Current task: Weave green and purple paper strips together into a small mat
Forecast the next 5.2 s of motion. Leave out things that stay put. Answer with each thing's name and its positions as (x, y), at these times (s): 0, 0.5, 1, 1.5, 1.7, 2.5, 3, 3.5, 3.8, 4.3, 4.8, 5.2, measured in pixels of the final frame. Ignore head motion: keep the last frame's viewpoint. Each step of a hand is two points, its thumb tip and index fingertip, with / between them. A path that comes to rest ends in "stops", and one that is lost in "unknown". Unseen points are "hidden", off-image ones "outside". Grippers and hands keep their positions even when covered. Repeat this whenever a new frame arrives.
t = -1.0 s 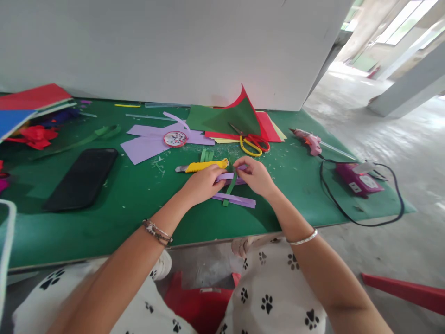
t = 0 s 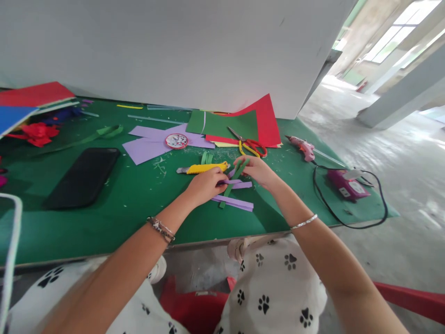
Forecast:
green paper strip: (234, 180) (234, 178) (228, 172) (232, 186) (232, 186) (232, 186) (234, 187) (232, 187) (233, 187) (236, 187) (229, 188) (229, 188)
purple paper strip: (229, 183) (230, 180) (233, 180) (231, 173) (232, 175) (229, 173) (231, 176) (231, 176) (232, 175) (232, 176) (229, 170) (229, 179)
left hand: (224, 185)/(227, 185) (225, 184)/(225, 187) (225, 184)/(223, 188) (227, 185)/(223, 186) (226, 184)/(222, 187) (222, 182)/(223, 175) (228, 185)/(222, 186) (226, 185)/(222, 187) (226, 185)/(222, 187) (225, 183)/(223, 187) (223, 175)/(224, 180) (226, 178)/(230, 171)
right hand: (236, 170)/(234, 166) (239, 169)/(228, 167) (226, 161)/(220, 166) (225, 165)/(219, 171) (230, 166)/(223, 170) (232, 165)/(224, 166) (234, 166)/(230, 165) (240, 177)/(231, 173) (242, 176)/(241, 176) (246, 170)/(247, 170) (232, 170)/(239, 171) (247, 159)/(243, 154)

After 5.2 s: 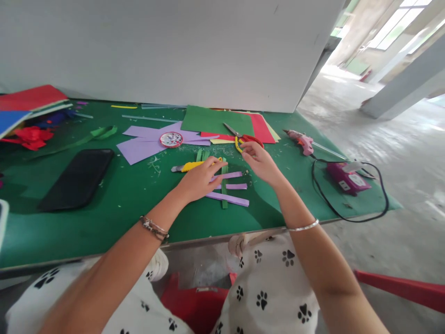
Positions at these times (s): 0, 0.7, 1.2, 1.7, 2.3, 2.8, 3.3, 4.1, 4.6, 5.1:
green paper strip: (225, 184) (225, 184) (225, 184) (225, 184) (225, 184) (221, 180) (211, 173) (209, 179) (205, 179) (203, 180)
purple paper strip: (224, 176) (217, 180) (215, 182) (215, 182) (213, 182) (213, 182) (209, 176) (201, 175) (206, 177) (208, 180)
purple paper strip: (235, 186) (235, 186) (235, 186) (235, 186) (235, 186) (235, 186) (204, 187) (212, 189) stops
purple paper strip: (227, 199) (227, 199) (227, 199) (227, 199) (227, 199) (223, 198) (218, 196) (218, 205) stops
left hand: (221, 175)/(225, 167) (199, 197)/(199, 177) (200, 219)/(201, 191) (202, 226)/(197, 193) unknown
right hand: (241, 155)/(238, 150) (230, 182)/(224, 177) (228, 182)/(223, 181) (228, 185)/(225, 183) (229, 179)/(223, 174) (221, 204)/(214, 198) (213, 200)/(203, 191) (220, 182)/(211, 175) (220, 174)/(216, 172) (227, 175)/(225, 179)

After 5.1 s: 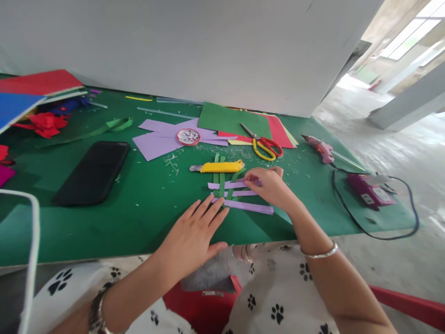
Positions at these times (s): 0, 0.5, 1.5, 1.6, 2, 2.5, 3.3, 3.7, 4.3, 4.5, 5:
yellow utility knife: (218, 167) (217, 167) (262, 157) stops
green paper strip: (233, 182) (233, 182) (237, 183) (236, 183) (237, 185) (227, 180) (229, 173) (229, 173) (229, 173) (229, 173) (232, 176)
green paper strip: (222, 181) (222, 181) (222, 181) (222, 181) (222, 181) (221, 172) (220, 171) (220, 171) (220, 171) (220, 171) (224, 173)
left hand: (227, 241)/(227, 210) (238, 243)/(232, 198) (233, 236)/(228, 201) (233, 237)/(228, 202) (230, 234)/(228, 202) (228, 212)/(227, 189) (226, 210)/(231, 191) (227, 207)/(229, 189) (225, 208)/(230, 191) (226, 208)/(230, 191) (222, 207)/(231, 190)
right hand: (247, 180)/(245, 183) (227, 172)/(221, 166) (238, 182)/(235, 182) (239, 186)/(235, 184) (238, 184)/(238, 186) (229, 180)/(229, 182) (244, 171)/(233, 169) (253, 178)/(245, 178) (252, 181)/(245, 177) (252, 182)/(245, 176) (241, 176)/(244, 181)

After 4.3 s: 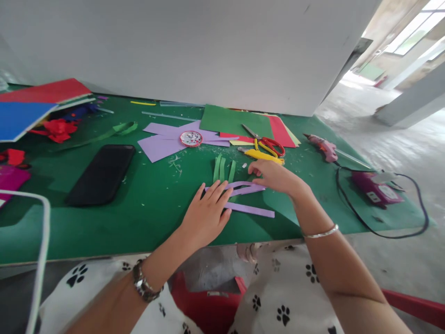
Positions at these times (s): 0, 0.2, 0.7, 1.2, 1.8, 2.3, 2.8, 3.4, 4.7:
green paper strip: (232, 173) (232, 173) (234, 176) (234, 174) (234, 174) (232, 178) (233, 182) (234, 178) (236, 173)
purple paper strip: (237, 185) (237, 184) (237, 188) (237, 188) (237, 188) (237, 188) (237, 188) (230, 188) (216, 188)
purple paper strip: (246, 190) (246, 190) (245, 196) (245, 196) (245, 196) (245, 196) (245, 196) (236, 195) (233, 196)
purple paper strip: (246, 210) (246, 210) (246, 210) (246, 210) (246, 210) (246, 210) (246, 210) (233, 204) (234, 201)
green paper strip: (222, 171) (222, 171) (226, 173) (226, 173) (226, 173) (226, 173) (226, 173) (226, 173) (224, 181)
left hand: (228, 207)/(232, 191) (228, 207)/(233, 191) (225, 207)/(234, 190) (227, 209)/(231, 189) (227, 209)/(233, 191) (234, 215)/(234, 193) (223, 206)/(219, 174) (210, 208)/(216, 193) (217, 208)/(215, 199)
right hand: (254, 180)/(248, 176) (255, 181)/(247, 176) (244, 176)/(246, 181) (249, 181)/(248, 178) (248, 177)/(244, 181) (236, 171)/(232, 173) (236, 167)/(233, 165) (238, 208)/(228, 192) (228, 208)/(221, 192)

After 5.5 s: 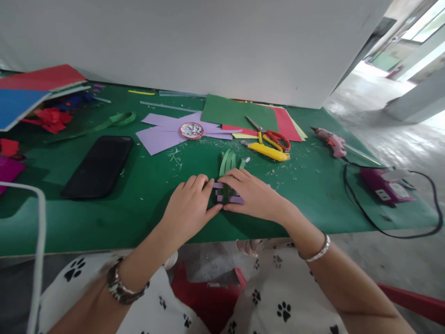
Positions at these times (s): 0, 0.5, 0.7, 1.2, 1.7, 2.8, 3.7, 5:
green paper strip: (241, 167) (240, 166) (241, 164) (239, 165) (238, 176) (240, 172) stops
purple paper strip: (218, 186) (221, 186) (221, 186) (223, 186) (237, 186) (239, 186) stops
purple paper strip: (220, 192) (221, 192) (221, 193) (224, 193) (242, 192) stops
purple paper strip: (235, 199) (237, 199) (237, 199) (238, 199) (241, 198) (244, 198) stops
green paper strip: (228, 167) (228, 166) (228, 166) (227, 166) (229, 179) (230, 167) stops
left hand: (215, 202)/(212, 185) (214, 203)/(212, 188) (214, 208)/(212, 196) (218, 213)/(217, 197) (226, 203)/(216, 189) unknown
right hand: (224, 205)/(217, 185) (225, 206)/(217, 185) (226, 208)/(218, 185) (227, 208)/(219, 185) (247, 201)/(244, 191) (241, 202)/(235, 192) (243, 202)/(237, 198) (242, 189)/(240, 186)

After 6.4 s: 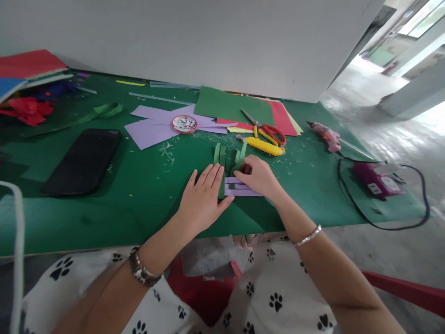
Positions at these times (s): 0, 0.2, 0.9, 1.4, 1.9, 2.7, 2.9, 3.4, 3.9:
green paper strip: (240, 161) (235, 161) (235, 159) (233, 163) (231, 167) (229, 166) (230, 166) (234, 159) (245, 160)
left hand: (230, 194)/(222, 169) (231, 193)/(224, 170) (229, 195)/(225, 171) (236, 226)/(235, 200) (237, 225)/(233, 199) (237, 225)/(234, 198) (237, 225)/(234, 198) (231, 211)/(230, 193) (226, 193)/(229, 182)
right hand: (235, 172)/(241, 175) (234, 167)/(236, 173) (230, 173)/(230, 171) (229, 172)/(231, 177) (228, 174)/(226, 154) (231, 172)/(223, 152) (233, 168)/(230, 148) (234, 170)/(243, 133) (238, 163)/(246, 172)

